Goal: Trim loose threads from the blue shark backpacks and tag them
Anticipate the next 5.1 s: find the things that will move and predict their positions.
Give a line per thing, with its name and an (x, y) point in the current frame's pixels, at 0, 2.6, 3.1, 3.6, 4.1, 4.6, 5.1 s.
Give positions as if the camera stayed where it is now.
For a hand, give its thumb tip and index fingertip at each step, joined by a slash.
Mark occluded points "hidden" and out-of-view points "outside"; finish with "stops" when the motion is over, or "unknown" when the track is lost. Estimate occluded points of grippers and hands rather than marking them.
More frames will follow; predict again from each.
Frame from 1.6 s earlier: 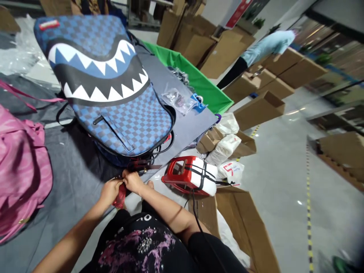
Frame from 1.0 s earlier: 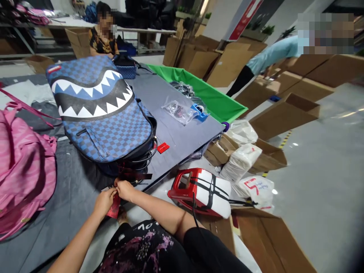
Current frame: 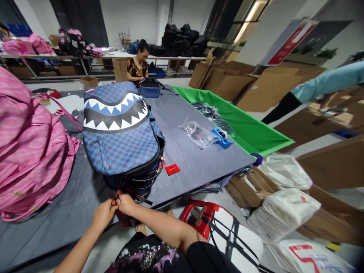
blue checkered shark backpack: (118, 129) hidden hidden (203, 137) (199, 131) (193, 140) (192, 143)
green pen-shaped thread trimmer: hidden hidden (206, 132) (207, 135) (215, 130) (203, 129) (207, 126)
dark red hang tag: (122, 215) (152, 196) (152, 196) (152, 196) (152, 196) hidden hidden
right hand: (117, 201)/(115, 199) (211, 139)/(209, 137) (205, 134)/(206, 134) (211, 136)/(208, 136) (222, 133)/(211, 132) (201, 129)/(201, 128) (203, 126)/(202, 126)

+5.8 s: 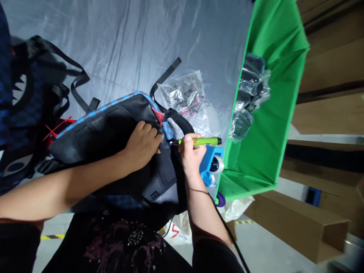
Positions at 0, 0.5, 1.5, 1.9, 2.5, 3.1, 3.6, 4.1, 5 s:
blue checkered shark backpack: (122, 152) (119, 153) (114, 146) (114, 144) (115, 145) (120, 149) (141, 182) (147, 195) (142, 189)
green pen-shaped thread trimmer: (199, 141) (183, 140) (183, 133) (182, 132) (183, 133) (181, 136) (147, 177) (137, 209) (150, 154)
left hand: (159, 148)/(155, 143) (155, 146)/(155, 149) (155, 145)/(154, 147) (153, 144)/(153, 146) (154, 144)/(155, 148) (154, 146)/(152, 143) (117, 164)/(114, 156) (125, 166)/(138, 129) (121, 152)/(129, 121)
right hand: (186, 135)/(184, 142) (164, 139)/(165, 144) (163, 135)/(166, 143) (163, 134)/(167, 145) (163, 134)/(167, 146) (166, 137)/(169, 146) (135, 163)/(129, 156) (125, 200)/(117, 192) (136, 158)/(136, 157)

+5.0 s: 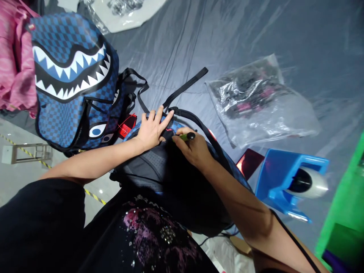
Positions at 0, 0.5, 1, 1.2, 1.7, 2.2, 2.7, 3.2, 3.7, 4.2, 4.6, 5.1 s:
blue checkered shark backpack: (176, 173) (175, 172) (174, 170) (175, 170) (164, 170) (158, 160) (158, 159) (158, 159) (153, 168) (150, 167) (152, 165) (153, 166)
green pen-shaped thread trimmer: (185, 136) (179, 147) (172, 145) (174, 146) (174, 154) (168, 150) (168, 148) (170, 148) (160, 153) (153, 147) (149, 145) (152, 145)
left hand: (163, 138)/(172, 111) (163, 137)/(173, 112) (165, 135)/(172, 110) (164, 136)/(172, 110) (166, 135)/(176, 115) (172, 131)/(181, 116) (177, 128)/(183, 113) (176, 128)/(183, 114) (153, 140)/(172, 118) (147, 135)/(167, 119) (146, 135)/(161, 114) (146, 132)/(161, 114)
right hand: (172, 136)/(174, 139) (172, 149)/(166, 144) (172, 146)/(166, 146) (172, 147)/(166, 147) (168, 152)/(167, 148) (164, 149)/(164, 145) (163, 145)/(164, 143) (163, 144)/(164, 144) (155, 149)/(156, 147) (149, 146)/(149, 143) (145, 144)/(145, 140) (146, 142)/(146, 140)

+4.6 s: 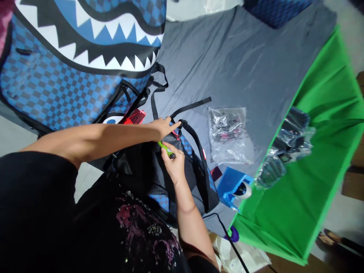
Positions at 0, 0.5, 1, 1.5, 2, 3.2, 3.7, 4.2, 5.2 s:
blue checkered shark backpack: (160, 168) (163, 169) (162, 167) (161, 165) (163, 165) (159, 171) (166, 165) (167, 171) (172, 177)
green pen-shaped thread trimmer: (167, 150) (170, 150) (168, 149) (167, 148) (169, 148) (236, 165) (233, 163) (231, 161) (216, 152)
black strap with pink buckle: hidden hidden hidden hidden hidden hidden (235, 130) (224, 162) (198, 139)
left hand: (159, 138)/(180, 122) (160, 135)/(179, 122) (159, 137)/(179, 122) (161, 137)/(179, 123) (164, 133)/(179, 123) (157, 132)/(176, 120) (157, 132)/(176, 118) (159, 132)/(177, 117) (172, 148)/(175, 133)
right hand: (163, 148)/(161, 144) (164, 147)/(162, 144) (164, 147)/(162, 143) (164, 147)/(162, 143) (165, 148)/(161, 143) (235, 163)/(234, 158) (220, 139)/(222, 131) (233, 162)/(229, 157) (201, 145)/(201, 146)

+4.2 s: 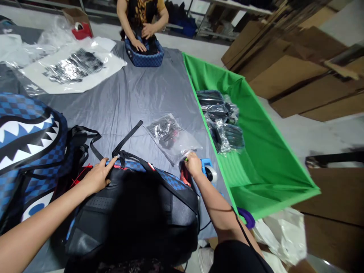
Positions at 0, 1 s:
blue checkered shark backpack: (134, 212) (130, 222)
green pen-shaped thread trimmer: (185, 159) (150, 170)
black strap with pink buckle: (183, 164) (133, 168)
left hand: (108, 179)/(116, 157) (117, 190)/(112, 175)
right hand: (187, 160)/(183, 157) (136, 172)/(139, 172)

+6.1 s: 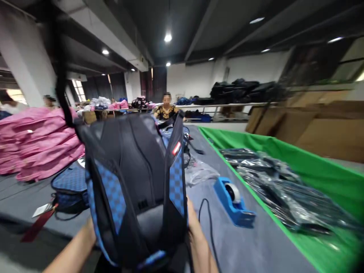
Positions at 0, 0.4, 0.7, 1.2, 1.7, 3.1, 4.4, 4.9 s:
blue checkered shark backpack: (136, 190) (144, 235) (137, 226) (134, 220) (133, 219) (131, 203) hidden hidden
green pen-shaped thread trimmer: hidden (203, 257) (168, 223) (173, 228) (178, 237) (175, 192) (183, 217) (180, 211)
right hand: (182, 194)/(174, 188) (193, 243)/(195, 237) (164, 206)/(165, 203) (174, 229)/(167, 218) (179, 241)/(173, 226) (161, 190)/(165, 194) (173, 205)/(170, 210) (175, 201)/(170, 211)

